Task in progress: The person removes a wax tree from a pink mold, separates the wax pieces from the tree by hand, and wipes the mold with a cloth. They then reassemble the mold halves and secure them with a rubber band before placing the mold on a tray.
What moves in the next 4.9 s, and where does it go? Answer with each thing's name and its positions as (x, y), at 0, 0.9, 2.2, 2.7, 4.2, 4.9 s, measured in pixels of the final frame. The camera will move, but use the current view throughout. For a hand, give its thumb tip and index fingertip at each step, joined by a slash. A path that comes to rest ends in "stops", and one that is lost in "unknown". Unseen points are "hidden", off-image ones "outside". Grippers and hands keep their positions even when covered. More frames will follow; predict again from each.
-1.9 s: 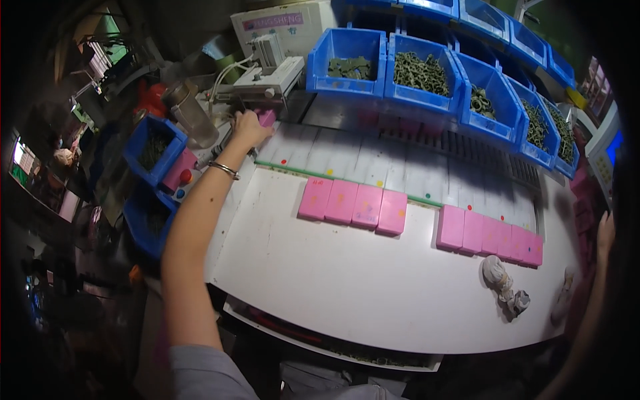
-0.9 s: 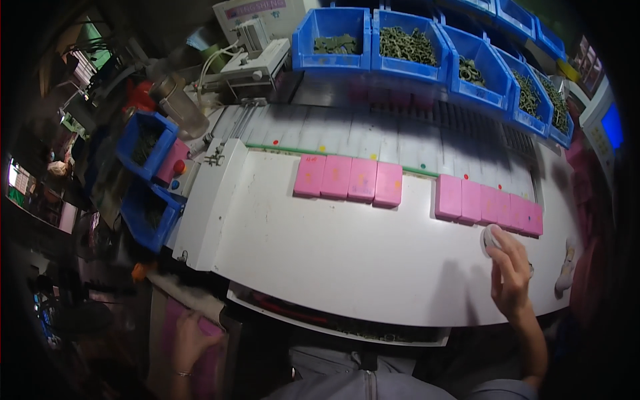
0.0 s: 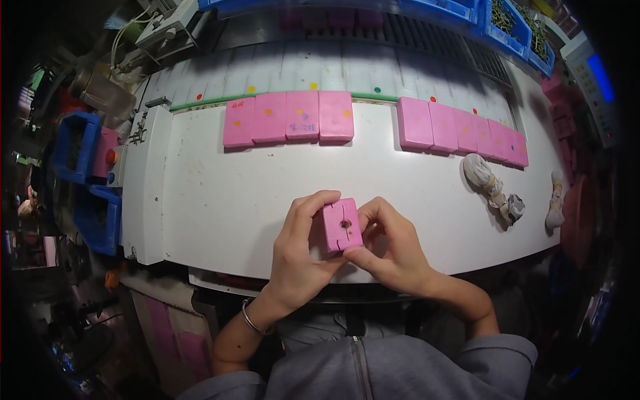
pink rubber mold: (342, 225) (344, 239) (357, 273) (348, 265) (338, 248) (361, 296)
green wax piece: hidden (344, 241) (372, 241) (362, 227) (383, 226) (382, 271)
left hand: (354, 251)/(333, 193) (342, 258)/(333, 210) (330, 243)/(351, 190) (330, 212)/(356, 196) (311, 201)/(335, 191) (381, 280)/(386, 247)
right hand: (341, 248)/(362, 228) (355, 259)/(362, 236) (367, 194)/(343, 215) (372, 252)/(377, 234) (391, 226)/(390, 222) (400, 282)/(405, 259)

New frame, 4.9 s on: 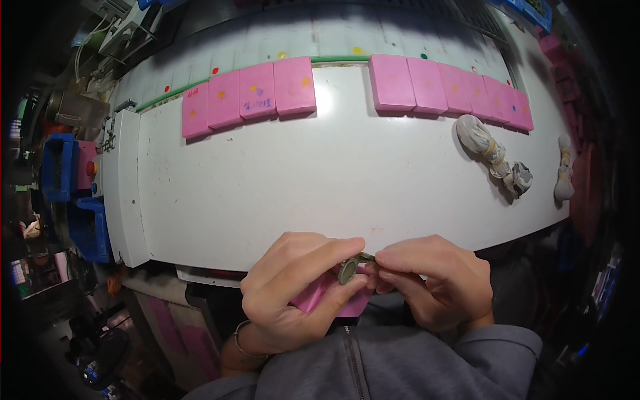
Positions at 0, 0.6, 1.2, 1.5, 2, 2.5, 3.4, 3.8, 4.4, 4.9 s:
pink rubber mold: (328, 295) (331, 289) (321, 286) (315, 268) (266, 238) (266, 231) (354, 224) (357, 227) (352, 225) (353, 221)
green wax piece: (352, 266) (352, 264) (349, 253) (339, 233) outside hidden hidden hidden hidden hidden
tied white cloth pouch: (492, 154) (492, 154) (492, 154) (492, 154) (492, 154) (492, 154) (462, 162) (402, 180) (385, 175) (383, 193)
left hand: (355, 274)/(353, 239) (359, 267)/(357, 232) (343, 261)/(347, 236) (335, 245)/(335, 218) (238, 212)/(260, 174) (189, 177)/(275, 151) (318, 151)/(362, 153) (325, 152)/(379, 176) (324, 152)/(368, 162) (318, 153)/(350, 145)
right hand: (374, 278)/(377, 253) (383, 292)/(377, 260) (379, 246)/(380, 241) (371, 226)/(376, 228) outside (269, 226)/(244, 198) (476, 187)/(471, 141) (405, 204)/(379, 160) (401, 205)/(366, 163) (399, 219)/(364, 180)

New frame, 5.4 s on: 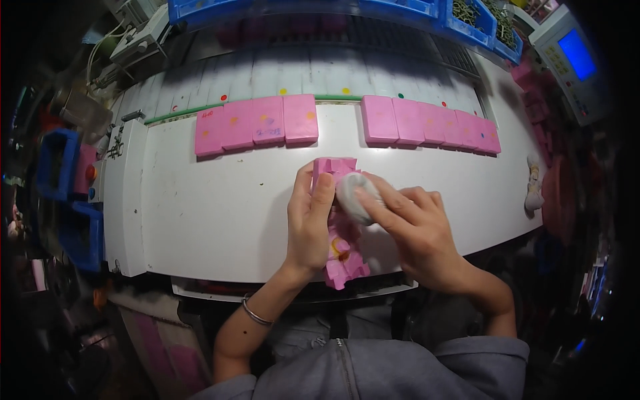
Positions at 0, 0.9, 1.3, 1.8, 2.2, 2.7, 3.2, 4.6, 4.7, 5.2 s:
pink rubber mold: (340, 226) (324, 204) (332, 230) (334, 230) (329, 226) (340, 227) (305, 223) hidden hidden hidden
tied white cloth pouch: (370, 201) (363, 234) (402, 219) (402, 219) (402, 219) (402, 219) (402, 219) hidden hidden hidden
left hand: (322, 170)/(335, 159) (314, 172)/(299, 155) (295, 196)/(334, 188) (350, 269)/(339, 183) (349, 256)/(336, 183) (350, 253)/(338, 197) (319, 238)/(300, 199) (310, 245)/(306, 222) (305, 242)/(301, 220) (305, 236)/(301, 214)
right hand: (388, 235)/(361, 195) (380, 256)/(337, 222) (359, 262)/(346, 232) (338, 258)/(346, 204) (334, 250)/(336, 203) (351, 240)/(352, 198) (458, 172)/(461, 157) (488, 42)/(493, 39) (493, 47)/(500, 40) (493, 47)/(492, 45)

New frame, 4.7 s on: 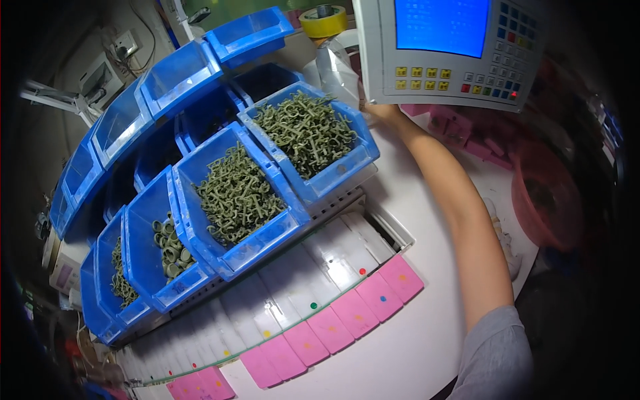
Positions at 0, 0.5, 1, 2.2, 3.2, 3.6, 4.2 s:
right hand: (360, 102)/(361, 85) (359, 103)/(359, 98) (351, 104)/(353, 99) (357, 95)/(356, 85) (363, 92)/(362, 86) (353, 116)/(350, 113) (356, 97)/(357, 97)

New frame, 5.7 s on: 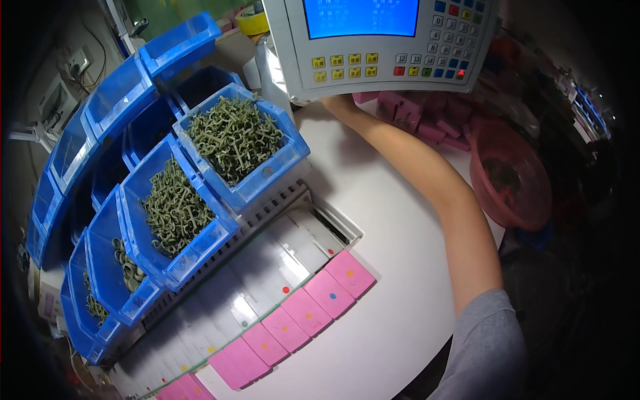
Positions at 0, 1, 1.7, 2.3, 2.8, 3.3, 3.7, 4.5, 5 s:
black rubber band: hidden hidden hidden hidden hidden (336, 133) (302, 364) outside outside
right hand: (319, 77)/(319, 72) (308, 91)/(310, 79) (305, 95)/(308, 80) (299, 92)/(307, 78) (312, 83)/(316, 73) (332, 132)/(338, 138) (299, 367)/(301, 363) outside outside

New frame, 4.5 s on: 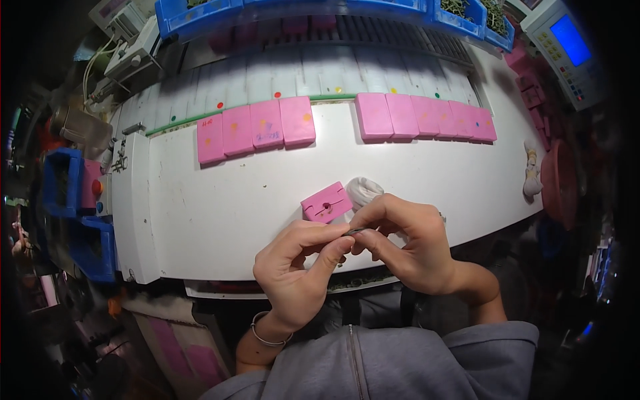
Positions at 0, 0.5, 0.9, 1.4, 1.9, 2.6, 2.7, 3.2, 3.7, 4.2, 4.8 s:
pink rubber mold: (327, 204) (327, 204) (327, 204) (337, 230) (346, 248) (337, 231) (334, 229) (188, 102) (147, 89) hidden hidden
black rubber band: (354, 231) (371, 252) (400, 219) (360, 225) (352, 247) (334, 230) (337, 227) (184, 81) hidden hidden hidden
left hand: (347, 243)/(341, 224) (338, 253)/(332, 251) (322, 230)/(303, 218) (332, 253)/(325, 193) (328, 270)/(344, 216) (328, 257)/(336, 202) (333, 257)/(335, 199) (185, 105)/(192, 111) (155, 95)/(135, 92) (216, 333)/(203, 331) (221, 359)/(194, 344)
right hand: (355, 236)/(353, 226) (399, 275)/(378, 274) (378, 239)/(384, 220) (354, 247)/(350, 204) (349, 263)/(355, 230) (358, 245)/(344, 210) (349, 254)/(342, 203) (325, 208)/(322, 169) (319, 217)/(313, 204) (317, 230)/(312, 221) (318, 225)/(311, 218)

